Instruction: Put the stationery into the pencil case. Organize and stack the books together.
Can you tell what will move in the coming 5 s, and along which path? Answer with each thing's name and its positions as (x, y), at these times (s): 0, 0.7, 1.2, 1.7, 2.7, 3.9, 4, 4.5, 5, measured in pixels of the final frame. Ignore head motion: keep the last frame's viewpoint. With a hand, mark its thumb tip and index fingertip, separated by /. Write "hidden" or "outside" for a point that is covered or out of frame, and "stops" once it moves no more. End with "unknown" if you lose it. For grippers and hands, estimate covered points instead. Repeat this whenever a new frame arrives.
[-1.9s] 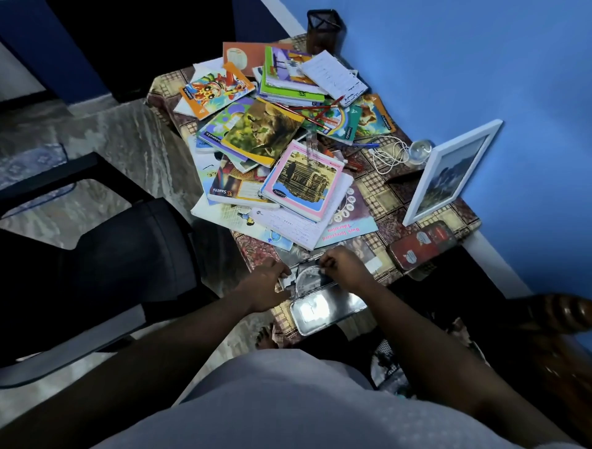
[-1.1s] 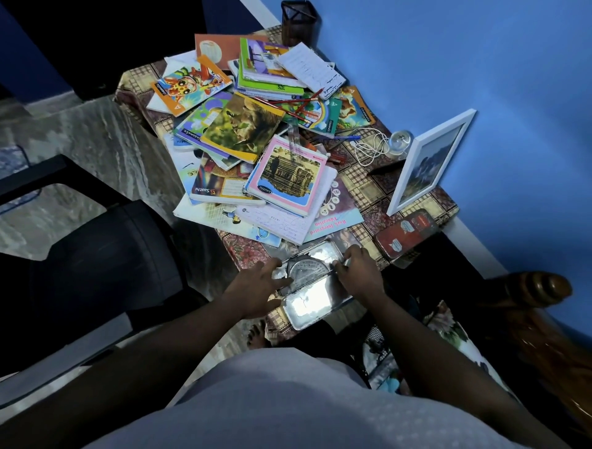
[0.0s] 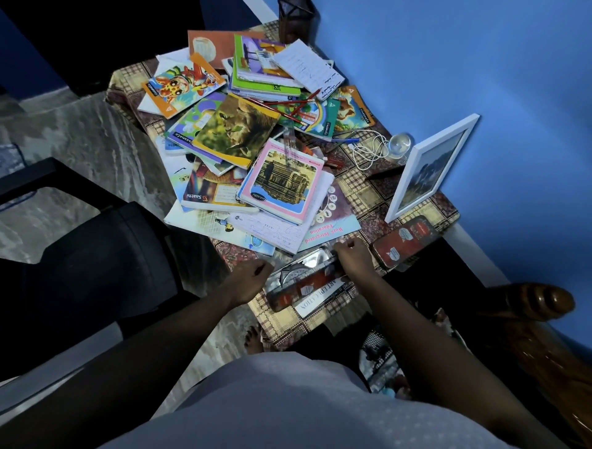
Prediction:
red metal pencil case: (304, 279) (296, 281) (296, 279) (303, 280) (395, 241) (388, 243) stops
pink notebook with temple cover: (281, 181) (281, 181) (281, 181) (281, 181) (281, 181) (299, 197) (302, 204) (310, 211) (262, 196)
left hand: (274, 265)/(274, 276) (275, 296)/(282, 270) (284, 280)/(294, 257) (300, 277)/(290, 260) (316, 237)/(312, 226) (292, 225)/(279, 230) (292, 230)/(274, 236) (318, 210)/(305, 201) (261, 188)/(251, 193)
right hand: (331, 243)/(339, 249) (309, 275)/(308, 261) (302, 264)/(307, 249) (329, 289)/(307, 255) (393, 231)/(391, 216) (316, 205)/(322, 202) (322, 209)/(323, 208) (314, 188)/(314, 179) (290, 165)/(293, 161)

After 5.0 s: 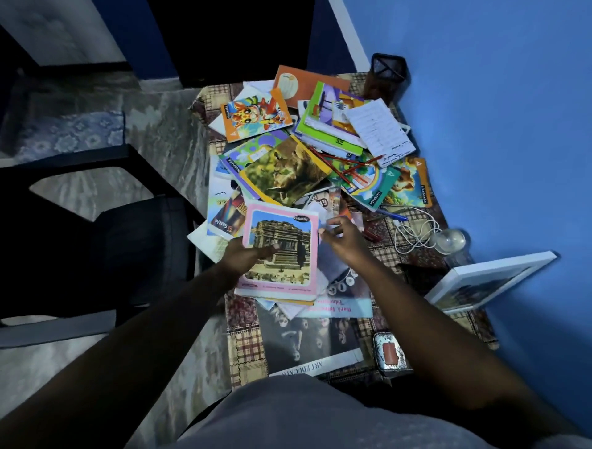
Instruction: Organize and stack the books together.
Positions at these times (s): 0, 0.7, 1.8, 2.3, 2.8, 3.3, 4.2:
pink notebook with temple cover: (279, 250) (245, 264) hidden hidden hidden hidden hidden
yellow notebook with kangaroo cover: (287, 170) (294, 170) (257, 258) (257, 257) (243, 273) (230, 266) hidden
purple and green Mickey Mouse notebook: (252, 156) (252, 156) (263, 159) (261, 155) (270, 232) (258, 256) (295, 237)
left hand: (276, 248)/(268, 247) (236, 274)/(236, 263) (249, 250)/(227, 245) (246, 241)/(220, 229) (212, 226)/(245, 225) (236, 249)/(235, 241) (282, 259)/(268, 238)
right hand: (318, 229)/(324, 224) (306, 189)/(306, 189) (259, 178)/(271, 186) (267, 173)/(265, 168) (264, 203)/(246, 210) (250, 234)/(250, 214) (306, 250)/(309, 231)

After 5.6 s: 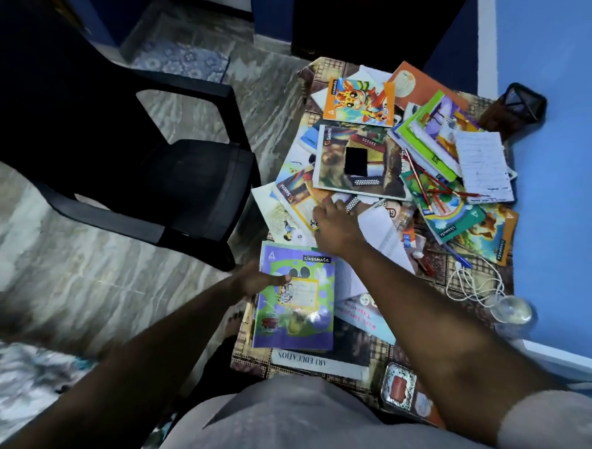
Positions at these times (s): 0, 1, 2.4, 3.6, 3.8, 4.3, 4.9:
purple and green Mickey Mouse notebook: (296, 296) (279, 284) (78, 146) outside outside outside outside
left hand: (289, 280)/(291, 271) (275, 263)/(276, 254) (61, 111)/(56, 113) outside outside outside outside
right hand: (318, 235)/(318, 217) (359, 238)/(354, 222) (65, 116)/(102, 126) outside outside outside outside

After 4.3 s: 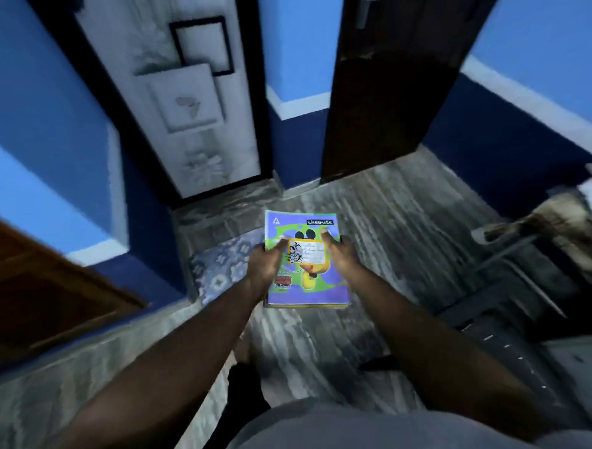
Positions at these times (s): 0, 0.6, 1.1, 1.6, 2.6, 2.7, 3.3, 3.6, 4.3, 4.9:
purple and green Mickey Mouse notebook: (305, 258) (402, 186) (516, 166) (589, 170) outside outside outside outside outside outside
left hand: (287, 238)/(289, 245) (404, 167)/(396, 173) (529, 146)/(511, 153) outside outside outside outside outside outside outside
right hand: (320, 230)/(321, 243) (429, 180)/(420, 190) (549, 162)/(539, 167) outside outside outside outside outside outside outside

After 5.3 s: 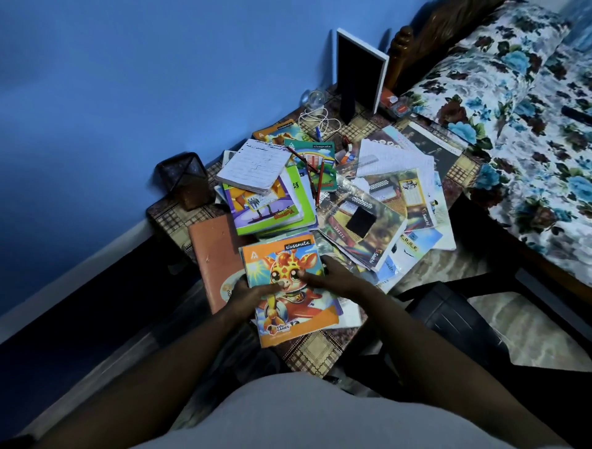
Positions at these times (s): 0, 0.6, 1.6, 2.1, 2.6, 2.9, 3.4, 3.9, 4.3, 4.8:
orange notebook with cartoon giraffe: (290, 288) (242, 307) (243, 326) (230, 341) (243, 340) (248, 350) hidden hidden hidden hidden
green notebook with clown cover: (262, 204) (261, 201) (232, 271) (221, 280) (235, 281) (240, 299) (247, 314) (311, 294) (319, 297) (323, 353)
left hand: (282, 290)/(277, 280) (236, 304)/(238, 304) (221, 296)/(233, 302) (211, 281)/(234, 296) (212, 283)/(233, 295) (222, 293)/(232, 299) (243, 324)/(242, 298) (297, 308)/(285, 269) (309, 303)/(299, 264) (287, 363)/(296, 317)
right hand: (297, 274)/(302, 272) (245, 238)/(245, 214) (236, 306)/(243, 298) (234, 304)/(234, 289) (257, 287)/(283, 269) (267, 302)/(282, 279) (267, 320)/(278, 294) (320, 310)/(332, 280) (328, 303)/(334, 281) (336, 359)/(338, 351)

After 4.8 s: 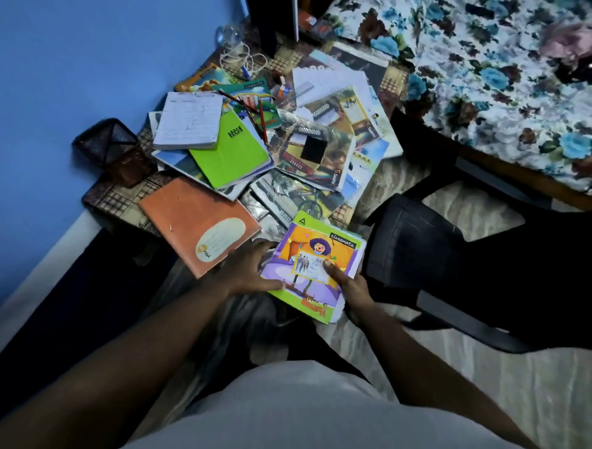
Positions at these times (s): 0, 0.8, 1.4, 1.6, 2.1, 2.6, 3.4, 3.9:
green notebook with clown cover: (313, 266) (322, 312) (318, 304) (317, 305) (319, 285) (304, 263) (298, 273) (298, 273)
white and blue illustrated textbook: (268, 218) (294, 250) (301, 243) (301, 241) (304, 225) (307, 213) (315, 211) (348, 218)
left hand: (283, 286)/(278, 249) (244, 279)/(270, 261) (272, 276)/(277, 270) (279, 265)/(280, 265) (268, 242)/(292, 234) (257, 231)/(289, 222) (276, 227)/(296, 224) (299, 221)/(329, 215)
right hand: (325, 271)/(326, 266) (333, 318)/(336, 310) (331, 312)/(333, 305) (332, 313)/(333, 306) (335, 284)/(338, 281) (313, 252)/(336, 251) (328, 215)/(311, 223) (369, 206)/(320, 212)

